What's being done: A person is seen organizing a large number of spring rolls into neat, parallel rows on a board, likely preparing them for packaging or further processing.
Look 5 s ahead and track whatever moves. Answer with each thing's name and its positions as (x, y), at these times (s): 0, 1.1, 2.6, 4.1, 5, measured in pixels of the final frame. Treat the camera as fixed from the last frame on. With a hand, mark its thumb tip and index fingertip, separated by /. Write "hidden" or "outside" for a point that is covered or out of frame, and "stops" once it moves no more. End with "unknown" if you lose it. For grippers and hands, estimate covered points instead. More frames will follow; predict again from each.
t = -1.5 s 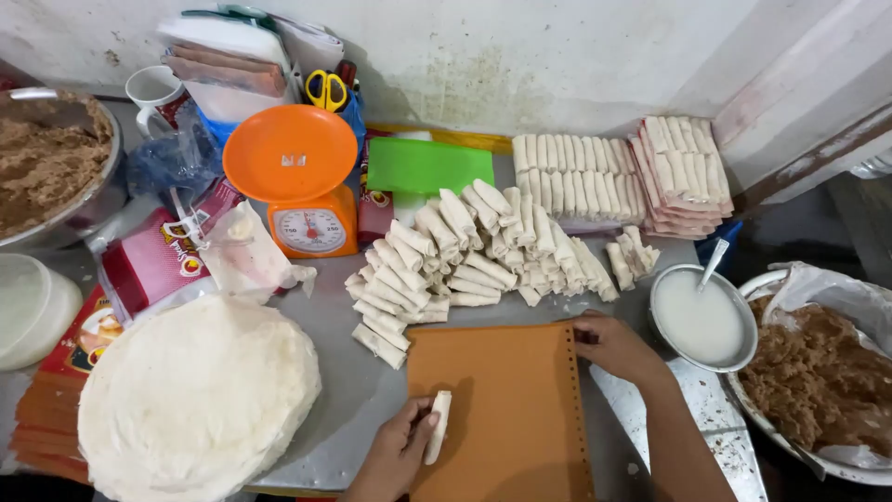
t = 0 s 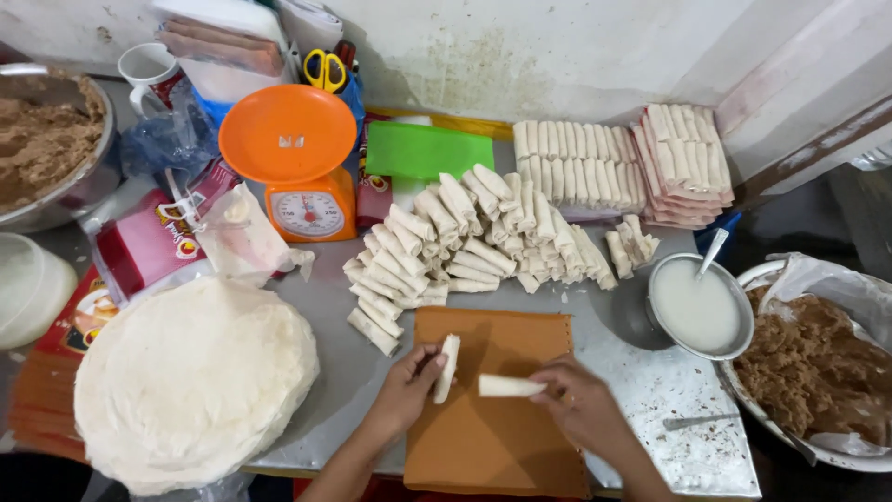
spring roll: (446, 368) (443, 482) stops
spring roll: (511, 386) (452, 461) (442, 467) stops
left hand: (442, 356)/(451, 352) (449, 489)/(451, 441) (455, 482)/(455, 387) (455, 383)/(460, 383) (473, 428)/(450, 352)
right hand: (536, 400)/(529, 385) (380, 365)/(403, 341) (503, 285)/(500, 263) (484, 379)/(466, 377) (481, 382)/(459, 362)

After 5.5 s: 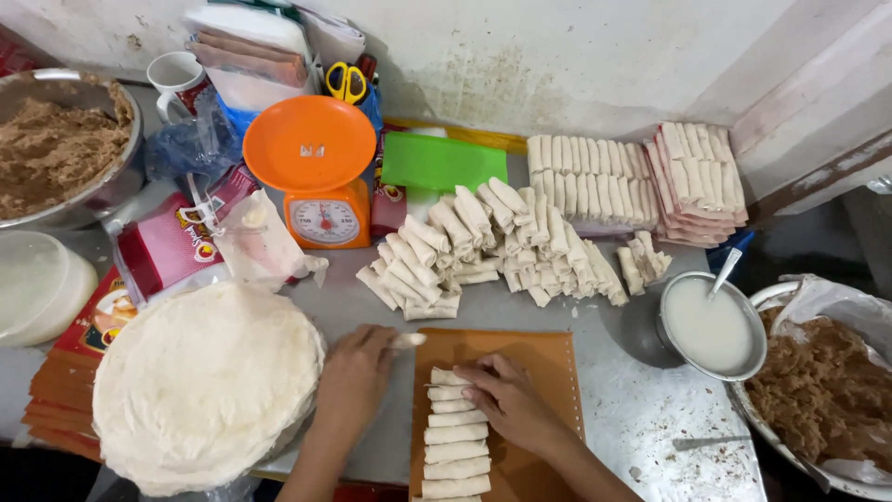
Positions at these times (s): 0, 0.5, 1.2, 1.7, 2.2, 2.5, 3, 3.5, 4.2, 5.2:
spring roll: (401, 340) (466, 361) (462, 355) (457, 349) stops
spring roll: hidden hidden hidden hidden (459, 341) (455, 323) stops
left hand: (389, 353)/(394, 335) (458, 377)/(468, 355) (478, 390)/(468, 360) (479, 387)/(460, 336) (481, 390)/(466, 356) (418, 376)/(406, 334) (377, 423)/(387, 360) (427, 359)/(430, 339) (431, 335)/(431, 336) outside
right hand: (467, 392)/(454, 372) (482, 325)/(481, 297) (478, 358)/(466, 345) (484, 226)/(490, 215) (484, 349)/(470, 332) (504, 357)/(507, 321) (550, 399)/(534, 347) (515, 353)/(510, 320) (493, 347)/(492, 318) (510, 339)/(500, 311)

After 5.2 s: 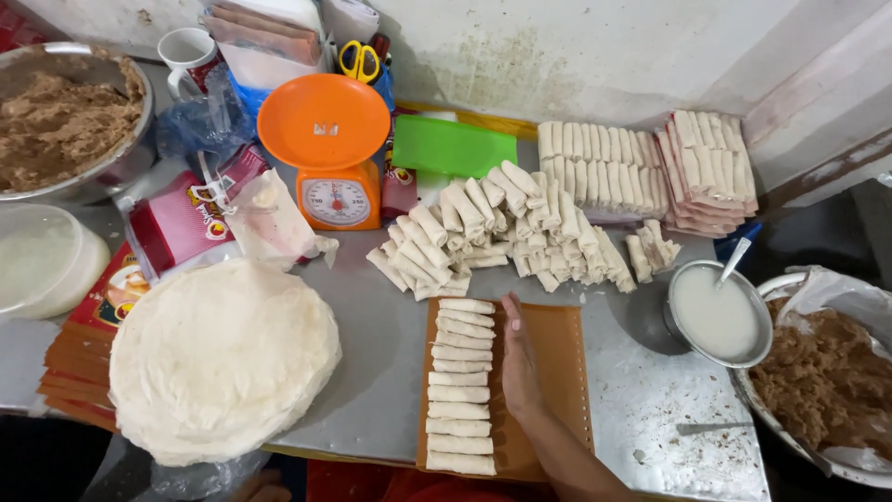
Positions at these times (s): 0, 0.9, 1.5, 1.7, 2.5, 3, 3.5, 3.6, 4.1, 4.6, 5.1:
spring roll: hidden hidden hidden hidden hidden hidden hidden hidden (406, 241) (535, 463) (525, 476)
spring roll: hidden hidden hidden hidden hidden hidden hidden hidden (449, 237) (544, 402) (527, 456)
left hand: (278, 495)/(293, 497) (436, 340)/(424, 298) (424, 400)/(410, 346) (458, 465)/(458, 448) (455, 419)/(459, 410) (456, 373)/(459, 366) (449, 334)/(455, 327) (452, 326)/(451, 327) (417, 255)/(413, 221) (518, 456)/(519, 464) (512, 475)/(525, 457)
right hand: (518, 321)/(508, 295) (509, 332)/(497, 295) (536, 390)/(524, 340) (628, 374)/(622, 332) (637, 378)/(645, 340) (635, 378)/(644, 338) (624, 363)/(640, 332) (581, 343)/(607, 305) (457, 249)/(454, 231) (565, 414)/(557, 397) (556, 461)/(531, 451)

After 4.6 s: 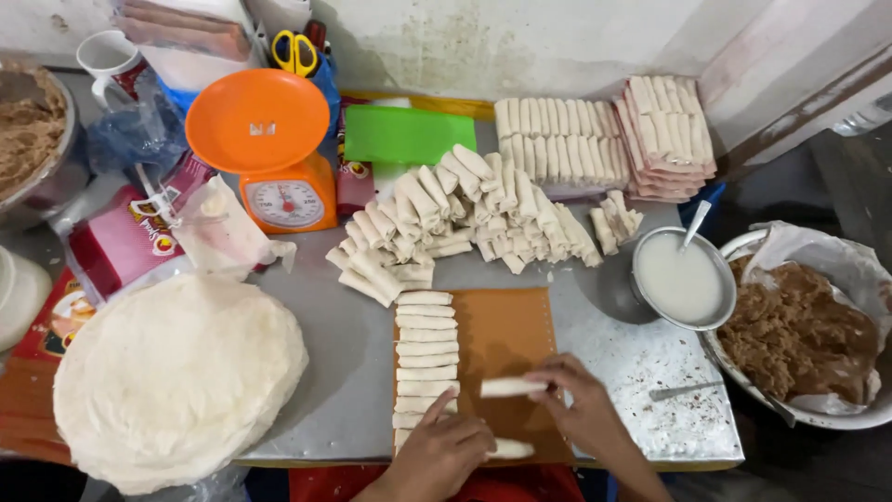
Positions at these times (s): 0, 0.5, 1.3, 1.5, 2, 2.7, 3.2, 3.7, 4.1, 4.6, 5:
spring roll: (513, 386) (498, 443) (490, 445) stops
spring roll: hidden hidden (381, 293) (462, 319) (501, 417) stops
spring roll: (365, 287) (365, 287) (359, 304) (393, 319) (451, 341) (539, 327) (551, 321) (558, 332) (547, 333) (530, 334) (513, 325)
left hand: (486, 445)/(487, 453) (484, 462)/(495, 444) (371, 309)/(374, 298) (392, 330)/(393, 321) (467, 347)/(453, 336) (533, 326)/(535, 314) (550, 315)/(540, 308) (554, 337)/(555, 315) (541, 331)/(540, 294) (526, 328)/(518, 326) (505, 322)/(492, 320)
right hand: (534, 397)/(525, 380) (526, 445)/(501, 438) (395, 311)/(392, 297) (485, 336)/(475, 316) (651, 319)/(674, 284) (714, 313)/(710, 266) (600, 368)/(610, 301) (576, 379)/(583, 283) (545, 351)/(588, 293) (521, 356)/(552, 336) (575, 393)/(588, 364)

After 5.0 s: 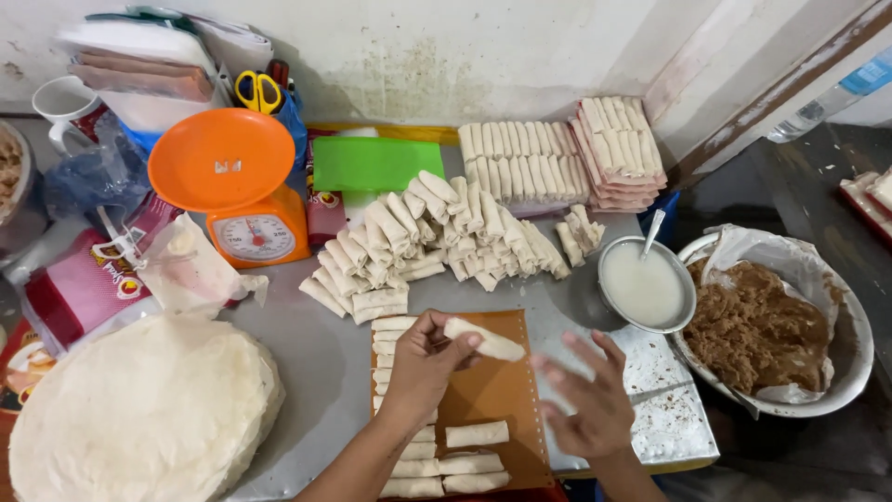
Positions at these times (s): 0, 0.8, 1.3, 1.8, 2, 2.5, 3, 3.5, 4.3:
spring roll: (484, 339) (491, 368) (496, 407) (475, 418) (466, 426) (471, 427) (458, 429) stops
spring roll: hidden hidden hidden hidden hidden hidden hidden (457, 319) (476, 403)
left hand: (475, 336)/(463, 336) (496, 369)/(485, 355) (433, 435)/(460, 429) (468, 472)/(464, 441) (480, 491)/(466, 441) (479, 484)/(469, 426) (384, 311)/(376, 284) (386, 245)/(369, 222) (506, 468)/(480, 390)
right hand: (543, 401)/(552, 371) (512, 386)/(497, 357) (510, 408)/(498, 393) (488, 420)/(479, 411) (478, 424)/(465, 423) (397, 306)/(393, 285) (398, 241)/(401, 228) (489, 316)/(479, 307) (435, 259)/(433, 239)

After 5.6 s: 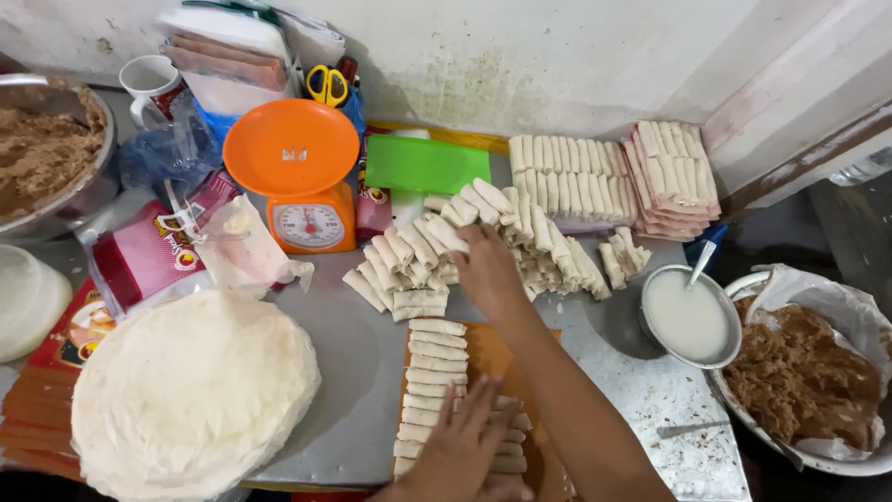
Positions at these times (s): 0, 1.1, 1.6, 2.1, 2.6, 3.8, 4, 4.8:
spring roll: (449, 234) (499, 371) (502, 373) hidden hidden hidden hidden hidden
spring roll: hidden hidden (554, 230) (504, 359) (500, 362) hidden hidden hidden
spring roll: hidden hidden hidden (555, 240) (569, 240) (497, 348) (497, 350) hidden
spring roll: hidden hidden hidden hidden hidden (528, 313) (520, 323) (499, 332)
left hand: (529, 496)/(516, 399) (460, 380)/(488, 366) (539, 451)/(508, 372) (538, 444)/(509, 368) (536, 431)/(507, 362) (533, 415)/(506, 349) (528, 407)/(503, 349) (521, 386)/(498, 327)
right hand: (454, 256)/(458, 237) (573, 332)/(559, 316) (568, 237)/(564, 226) (527, 374)/(503, 356) (586, 252)/(579, 241) (548, 327)/(543, 310) (539, 331)/(531, 316) (516, 343)/(504, 324)

